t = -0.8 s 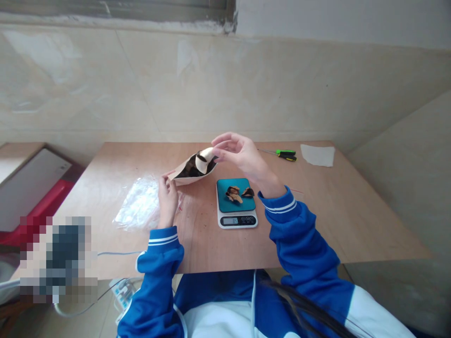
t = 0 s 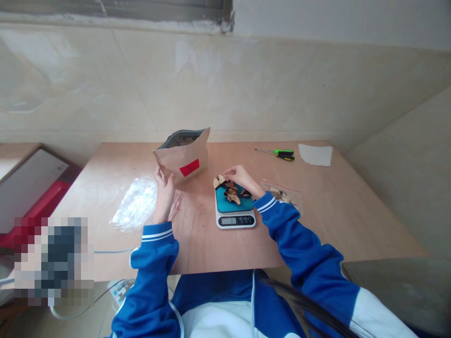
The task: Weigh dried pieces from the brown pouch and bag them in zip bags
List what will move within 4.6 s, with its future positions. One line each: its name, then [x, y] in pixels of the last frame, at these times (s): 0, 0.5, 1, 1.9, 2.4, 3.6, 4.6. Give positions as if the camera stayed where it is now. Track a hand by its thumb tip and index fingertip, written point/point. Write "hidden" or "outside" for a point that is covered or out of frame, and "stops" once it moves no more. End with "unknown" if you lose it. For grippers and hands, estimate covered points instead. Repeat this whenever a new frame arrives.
brown paper pouch with red label: [183, 157] [183, 157] [182, 156] [182, 156] [182, 156] [180, 160] [192, 172]
clear zip bag with red seal: hidden hidden hidden [161, 205] [161, 207] [153, 233] [196, 215]
left hand: [173, 174]/[162, 164] [176, 184]/[164, 178] [168, 196]/[165, 193] [164, 222]/[163, 214] [162, 217]/[164, 206] [130, 234]/[140, 225] [191, 207]/[186, 181]
right hand: [222, 177]/[221, 176] [222, 181]/[220, 176] [221, 183]/[220, 182] [242, 173]/[237, 172] [234, 221]/[225, 221] [182, 139]/[176, 144] [212, 179]/[202, 184]

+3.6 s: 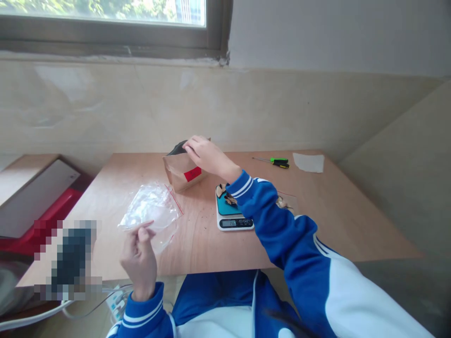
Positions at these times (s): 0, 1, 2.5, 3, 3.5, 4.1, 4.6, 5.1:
brown paper pouch with red label: [185, 167] [196, 179] [197, 181] [197, 180] [198, 183] [197, 183] [199, 178] [184, 162]
clear zip bag with red seal: [161, 230] [199, 214] [203, 216] [203, 216] [201, 213] [201, 213] [191, 203] [177, 184]
small dark dried piece: hidden hidden hidden hidden hidden [203, 190] [235, 190] [233, 197]
left hand: [141, 229]/[149, 223] [195, 207]/[191, 183] [198, 209]/[193, 188] [197, 208]/[193, 187] [195, 207]/[190, 184] [196, 207]/[191, 185] [185, 185]/[178, 178] [165, 158]/[160, 158]
right hand: [188, 148]/[183, 152] [214, 183]/[205, 187] [189, 186]/[191, 180] [198, 183]/[197, 179] unknown

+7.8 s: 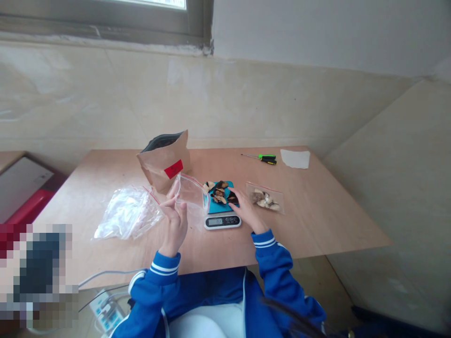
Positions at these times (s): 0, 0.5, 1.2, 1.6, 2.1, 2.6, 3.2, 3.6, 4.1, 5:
clear zip bag with red seal: [190, 199] [205, 207] [199, 208] [196, 208] [198, 209] [200, 210] [197, 212] hidden hidden [191, 214]
pale dried piece with dark edge: [209, 187] [209, 187] [209, 187] [209, 187] [209, 187] [209, 187] [209, 187] [208, 188] [202, 194] [185, 209]
dark dried piece: [233, 197] [237, 195] [196, 215] [194, 216] [196, 216] [197, 218] [194, 217] hidden hidden hidden
bunch of brown dried pieces: [220, 194] [220, 194] [220, 194] [219, 196] [219, 194] [225, 185] [190, 209] hidden hidden [190, 212]
left hand: [184, 203]/[179, 204] [196, 207]/[193, 208] [187, 207]/[184, 209] [185, 208]/[181, 209] [187, 208]/[184, 209] [190, 210]/[187, 209] [185, 213]/[186, 211] unknown
right hand: [230, 203]/[227, 187] [234, 196]/[234, 192] [222, 191]/[218, 183] [217, 200]/[214, 188] [216, 202]/[216, 188] [217, 191]/[222, 176] [208, 192]/[209, 179] [214, 187]/[212, 185] [211, 183]/[207, 180] [204, 193]/[201, 187]

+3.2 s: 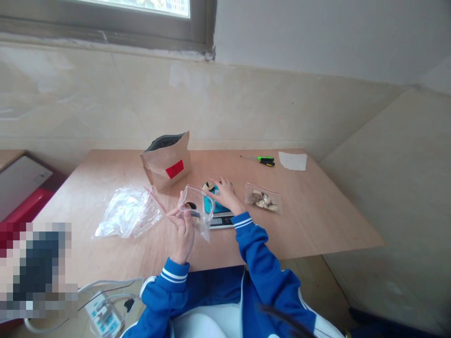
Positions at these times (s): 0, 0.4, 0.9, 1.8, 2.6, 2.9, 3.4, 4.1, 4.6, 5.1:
clear zip bag with red seal: [197, 211] hidden hidden [191, 213] [201, 214] [202, 224] [197, 237] [204, 224] [207, 221] [201, 231]
pale dried piece with dark edge: [208, 186] [208, 188] [202, 193] [187, 207] hidden hidden hidden hidden hidden hidden
bunch of brown dried pieces: [192, 207] hidden hidden [192, 209] [201, 218] [202, 226] [193, 241] [202, 226] [204, 224] [199, 233]
right hand: [208, 192]/[209, 179] [214, 187]/[212, 186] [212, 183]/[208, 180] [205, 192]/[202, 186] [219, 210]/[211, 202] [229, 213]/[217, 210] [227, 223]/[215, 222] [234, 210]/[227, 211] [239, 210]/[233, 212] [211, 222]/[208, 208]

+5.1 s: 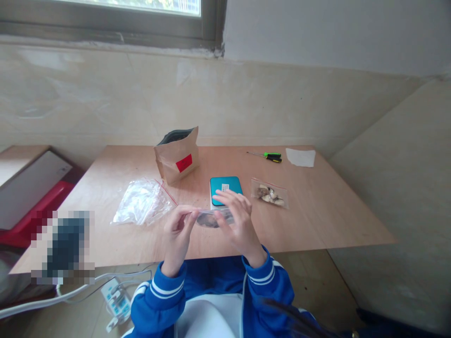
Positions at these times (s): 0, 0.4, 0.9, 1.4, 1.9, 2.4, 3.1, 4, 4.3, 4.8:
clear zip bag with red seal: [210, 218] [204, 215] [202, 221] [202, 223] [199, 225] [200, 226] [206, 224] [222, 218] [272, 190] [274, 189]
bunch of brown dried pieces: [209, 220] [205, 219] [204, 225] [205, 224] [199, 228] [200, 228] [205, 227] [223, 222] [274, 193] [272, 191]
left hand: [196, 212]/[198, 214] [201, 212]/[201, 210] [200, 212]/[198, 212] [199, 216]/[198, 215] [194, 215]/[195, 217] [193, 215]/[194, 217] [183, 208]/[190, 217] [195, 209]/[206, 211] [194, 212]/[204, 212] [189, 209]/[197, 212]
right hand: [219, 210]/[216, 198] [208, 206]/[205, 212] [207, 207]/[200, 215] [209, 210]/[203, 217] [210, 213]/[202, 217] [214, 215]/[208, 218] [224, 215]/[217, 217] [242, 203]/[237, 207] [286, 179]/[284, 187] [288, 188]/[301, 189]

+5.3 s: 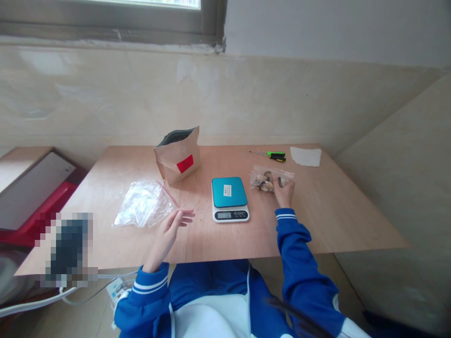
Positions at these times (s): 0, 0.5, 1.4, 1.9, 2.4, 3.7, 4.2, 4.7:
brown paper pouch with red label: [178, 156] [178, 156] [189, 174] [194, 174] [192, 174] stops
clear zip bag with red seal: [271, 184] [265, 177] stops
bunch of brown dried pieces: [271, 186] [266, 178] stops
left hand: [183, 211]/[192, 213] [165, 170]/[159, 154] [186, 189]/[192, 188] [192, 195]/[200, 195] [191, 191]/[189, 183] [186, 188]/[182, 178] [188, 194]/[186, 183] [187, 192]/[186, 183]

